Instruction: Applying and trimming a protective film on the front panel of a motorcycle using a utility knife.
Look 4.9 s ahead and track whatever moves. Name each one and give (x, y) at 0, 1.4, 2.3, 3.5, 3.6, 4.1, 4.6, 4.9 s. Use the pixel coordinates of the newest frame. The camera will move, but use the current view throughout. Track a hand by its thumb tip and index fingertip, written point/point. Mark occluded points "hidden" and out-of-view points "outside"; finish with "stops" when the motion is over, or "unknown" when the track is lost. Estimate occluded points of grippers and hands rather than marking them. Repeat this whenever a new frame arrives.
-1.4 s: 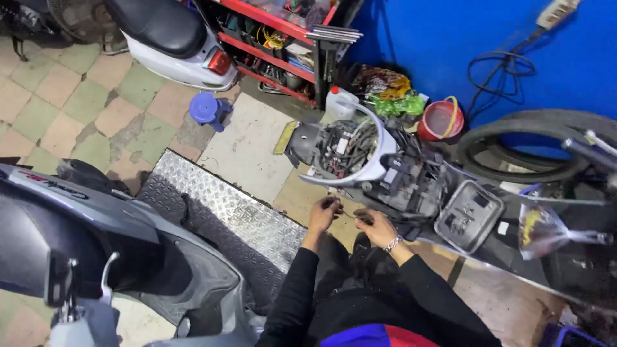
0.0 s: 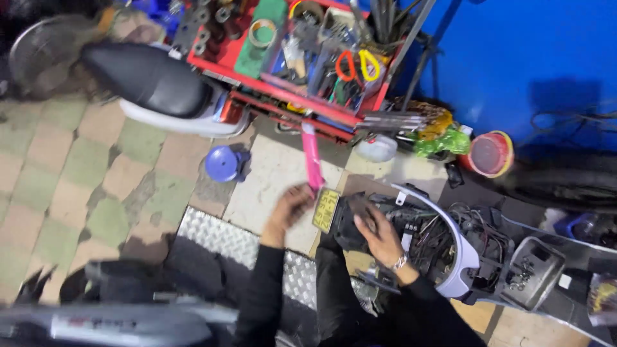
pink utility knife: (312, 159) outside outside (236, 131) (238, 128) (201, 155) (139, 253) (88, 266)
red and black handled pliers: hidden hidden hidden hidden hidden (285, 99) (172, 220) (109, 216)
left hand: (314, 189)/(317, 190) outside outside (222, 124)/(252, 143) (223, 122)/(252, 140) (193, 157)/(207, 150) (145, 257)/(144, 242) (80, 275)/(97, 285)
right hand: (349, 212)/(359, 200) outside outside unknown

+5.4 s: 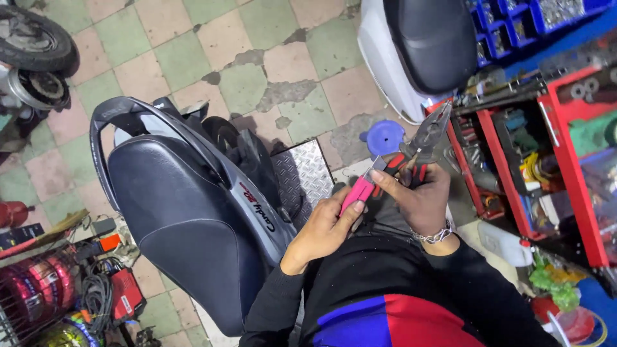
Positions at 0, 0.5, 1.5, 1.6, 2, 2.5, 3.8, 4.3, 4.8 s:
pink utility knife: (360, 192) (259, 24) outside outside outside outside outside outside outside
red and black handled pliers: (420, 148) outside outside outside outside outside outside outside outside
left hand: (363, 201)/(357, 215) (258, 23)/(261, 47) outside outside outside outside outside outside outside
right hand: (373, 170)/(408, 187) (272, 2)/(305, 11) outside outside outside outside outside outside outside

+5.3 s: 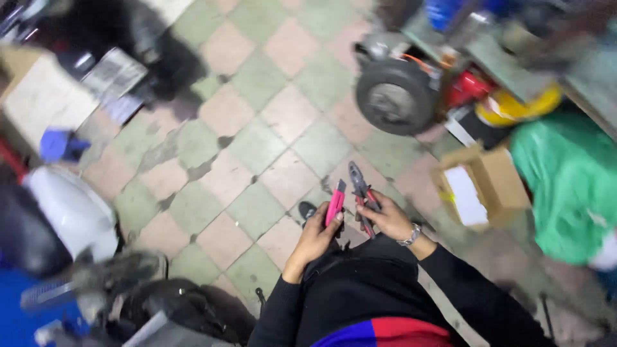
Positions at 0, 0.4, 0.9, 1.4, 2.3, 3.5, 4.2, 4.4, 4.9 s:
pink utility knife: (335, 204) (151, 178) outside outside outside outside outside outside outside
red and black handled pliers: (362, 193) (178, 162) outside outside hidden hidden hidden hidden hidden
left hand: (346, 212)/(338, 203) (155, 179)/(164, 180) outside outside outside outside outside outside outside
right hand: (354, 208)/(355, 204) (183, 177)/(180, 166) outside outside outside outside outside outside outside

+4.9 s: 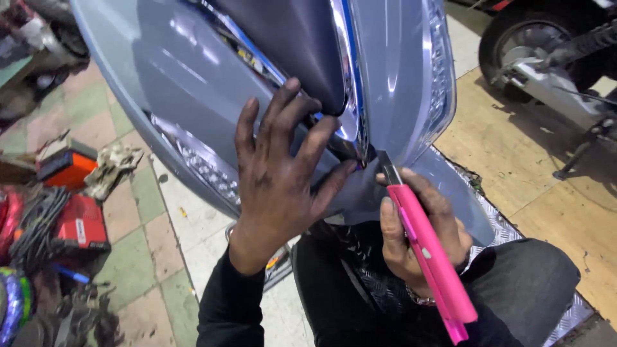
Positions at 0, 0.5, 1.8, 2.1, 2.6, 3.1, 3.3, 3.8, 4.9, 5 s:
pink utility knife: (427, 249) (399, 251) (384, 235) (385, 235) (384, 236) (384, 238) (384, 238) (384, 242) (386, 249) (386, 250)
left hand: (355, 158)/(334, 120) (330, 161)/(330, 125) (332, 157)/(333, 122) (334, 156)/(334, 122) stops
right hand: (388, 198)/(413, 176) (369, 196)/(399, 179) (369, 194)/(387, 171) (373, 194)/(388, 170) (373, 198)/(388, 174) (374, 200)/(390, 180) (374, 202)/(390, 181) (375, 204)/(391, 187) (376, 213)/(392, 195) (376, 213)/(392, 197)

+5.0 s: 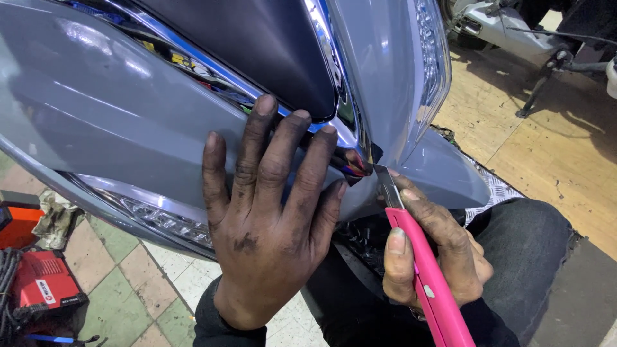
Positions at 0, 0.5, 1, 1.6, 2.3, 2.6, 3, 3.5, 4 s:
pink utility knife: (424, 272) (424, 273) (424, 274) (425, 273) (425, 271) (440, 269) (472, 260) (475, 218) (473, 216)
left hand: (344, 177)/(331, 130) (344, 178)/(330, 133) (341, 179)/(329, 133) (342, 178)/(328, 130) (343, 177)/(330, 129) (344, 176)/(330, 128) (338, 171)/(335, 126) (339, 166)/(342, 124) (338, 165)/(344, 126)
right hand: (399, 228)/(413, 205) (400, 230)/(414, 207) (401, 232)/(411, 209) (403, 232)/(412, 207) (402, 230)/(411, 203) (411, 234)/(423, 200) (418, 242)/(427, 206) (416, 201)/(412, 169) (410, 201)/(404, 168)

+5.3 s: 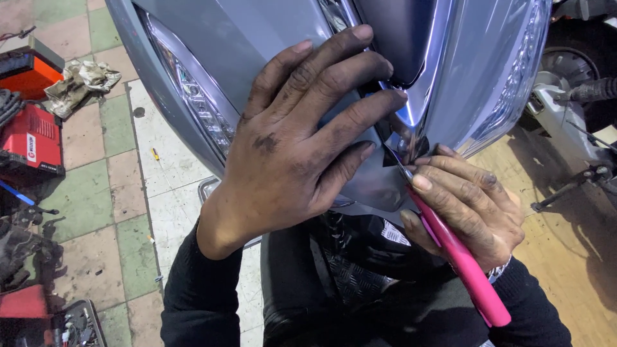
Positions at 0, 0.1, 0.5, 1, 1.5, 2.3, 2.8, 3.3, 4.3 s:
pink utility knife: (454, 247) (452, 247) (451, 247) (453, 248) (457, 255) (480, 260) (490, 261) (490, 257) (492, 255)
right hand: (403, 208)/(419, 178) (402, 207)/(418, 177) (405, 204)/(418, 178) (407, 207)/(420, 178) (414, 211)/(426, 186) (426, 218)/(431, 186) (431, 215)/(429, 187) (432, 216)/(431, 186) (436, 214)/(438, 186)

